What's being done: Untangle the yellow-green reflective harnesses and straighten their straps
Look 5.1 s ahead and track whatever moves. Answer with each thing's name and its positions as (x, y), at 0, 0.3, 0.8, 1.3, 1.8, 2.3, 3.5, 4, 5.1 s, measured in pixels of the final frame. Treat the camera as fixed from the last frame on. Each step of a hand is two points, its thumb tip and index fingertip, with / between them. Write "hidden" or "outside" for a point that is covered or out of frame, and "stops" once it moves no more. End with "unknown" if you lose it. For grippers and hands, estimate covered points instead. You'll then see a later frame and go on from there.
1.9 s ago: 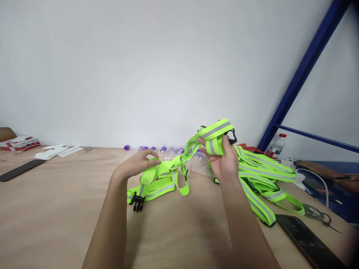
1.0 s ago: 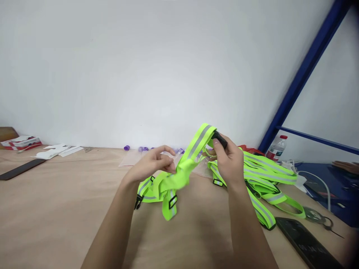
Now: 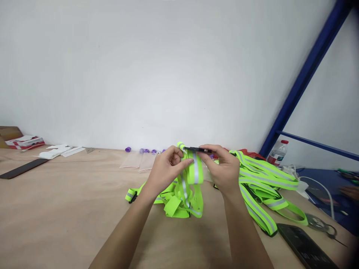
yellow-green reflective harness: (186, 185) (186, 191) (186, 191) (180, 192) (178, 192) (177, 193) (197, 175) (184, 190) (198, 213)
left hand: (193, 159)/(183, 160) (186, 158)/(186, 156) (183, 151)/(182, 156) (178, 146)/(171, 157) (172, 142)/(165, 154) (170, 143)/(166, 152) (153, 152)/(150, 159) (122, 133)/(125, 123) (121, 152)/(129, 131)
right hand: (199, 152)/(199, 148) (201, 147)/(202, 150) (201, 145)/(202, 153) (189, 152)/(185, 162) (180, 171)/(176, 177) (196, 154)/(183, 158) (274, 143)/(265, 141) (261, 139)/(256, 141) outside

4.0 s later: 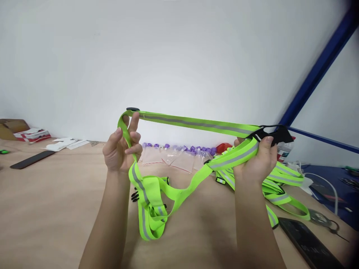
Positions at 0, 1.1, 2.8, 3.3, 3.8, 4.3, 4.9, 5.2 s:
yellow-green reflective harness: (188, 183) (203, 205) (188, 166) (170, 213) (165, 222) (177, 202) (192, 182) (200, 179)
left hand: (126, 126)/(129, 116) (126, 144)/(134, 122) unknown
right hand: (270, 134)/(265, 136) outside outside (262, 255)/(257, 235) (217, 215)/(217, 200) (194, 159)/(194, 155) (228, 145)/(233, 144) (243, 142)/(251, 147)

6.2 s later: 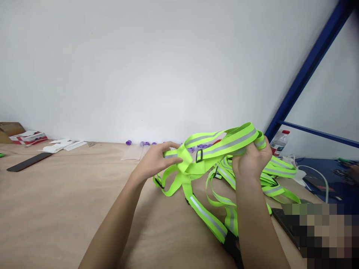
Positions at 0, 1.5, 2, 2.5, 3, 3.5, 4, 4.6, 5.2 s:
yellow-green reflective harness: (201, 170) (190, 193) (183, 188) (177, 184) (177, 177) (177, 178) (178, 180) (172, 178) (176, 188)
left hand: (182, 159)/(180, 150) (194, 182)/(192, 188) (190, 158)/(189, 158) (184, 147)/(185, 140) (183, 145)/(182, 134) (177, 141)/(176, 134) (179, 166)/(184, 162) (156, 155)/(165, 131) (183, 166)/(185, 139)
right hand: (242, 135)/(251, 141) (187, 154)/(187, 151) (199, 158)/(183, 163) (180, 172)/(166, 180) (192, 153)/(185, 138) (182, 157)/(179, 149) (194, 149)/(195, 159) (201, 151)/(202, 164) (176, 166)/(175, 146)

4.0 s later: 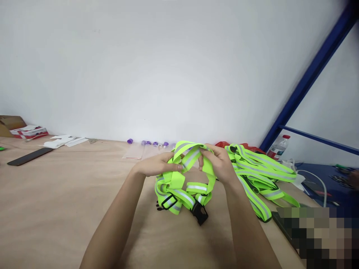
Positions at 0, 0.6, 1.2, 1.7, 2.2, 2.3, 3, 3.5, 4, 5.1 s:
yellow-green reflective harness: (182, 179) (176, 178) (181, 188) (183, 186) (182, 177) (182, 177) (182, 182) (184, 183) (172, 175) (178, 176)
left hand: (184, 166)/(188, 162) (162, 154)/(171, 130) (188, 166)/(190, 139) (187, 158)/(188, 157) (173, 141)/(167, 150) (174, 143)/(166, 151) (183, 146)/(177, 154) (186, 157)/(185, 166) (167, 132)/(169, 135) (161, 138)/(157, 139)
right hand: (199, 149)/(199, 159) (204, 152)/(205, 164) (182, 166)/(180, 146) (191, 152)/(196, 153) (193, 161)/(200, 161) (189, 161)/(194, 158) (198, 142)/(198, 146) (191, 144)/(193, 147) (169, 175)/(172, 162) (190, 157)/(188, 149)

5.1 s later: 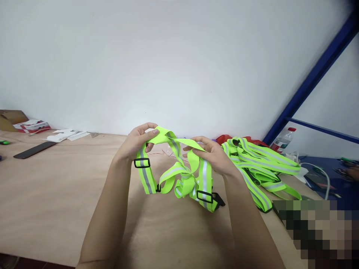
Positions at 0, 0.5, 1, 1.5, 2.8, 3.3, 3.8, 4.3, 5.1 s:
yellow-green reflective harness: (179, 168) (182, 170) (194, 163) (192, 160) (208, 191) (199, 181) (190, 164) (184, 157) (182, 174)
left hand: (162, 130)/(157, 131) (144, 134)/(143, 116) (148, 141)/(156, 127) (147, 134)/(143, 132) (215, 188)/(208, 180) (191, 161)/(190, 164) (149, 126)/(147, 132) (113, 119)/(112, 114) (128, 138)/(123, 157)
right hand: (191, 149)/(190, 142) (198, 154)/(185, 142) (226, 135)/(216, 123) (214, 137)/(209, 125) (205, 138)/(198, 129) (207, 137)/(205, 131) (221, 132)/(221, 127) (223, 132)/(222, 130) (236, 133)/(232, 128)

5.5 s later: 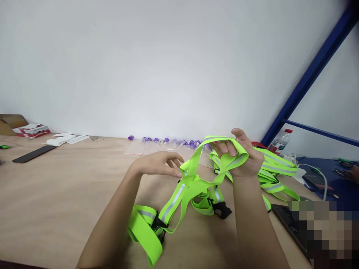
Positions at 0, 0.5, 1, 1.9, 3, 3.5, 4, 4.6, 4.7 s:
yellow-green reflective harness: (190, 185) (184, 174) (178, 174) (176, 178) (192, 182) (198, 180) (199, 174) (183, 161) (180, 161)
left hand: (182, 176)/(185, 165) (173, 149)/(166, 148) (157, 142)/(161, 141) (156, 157)/(160, 150) (188, 197)/(179, 189) (208, 205)/(202, 182) (199, 170)/(194, 181) (146, 137)/(163, 128) (147, 133)/(160, 129)
right hand: (237, 137)/(230, 134) (240, 136)/(233, 132) (221, 143)/(215, 137) (214, 139)/(214, 138) (232, 127)/(230, 127) (239, 126)/(236, 129) (245, 126)/(244, 129) (227, 135)/(224, 132) (224, 135)/(222, 138)

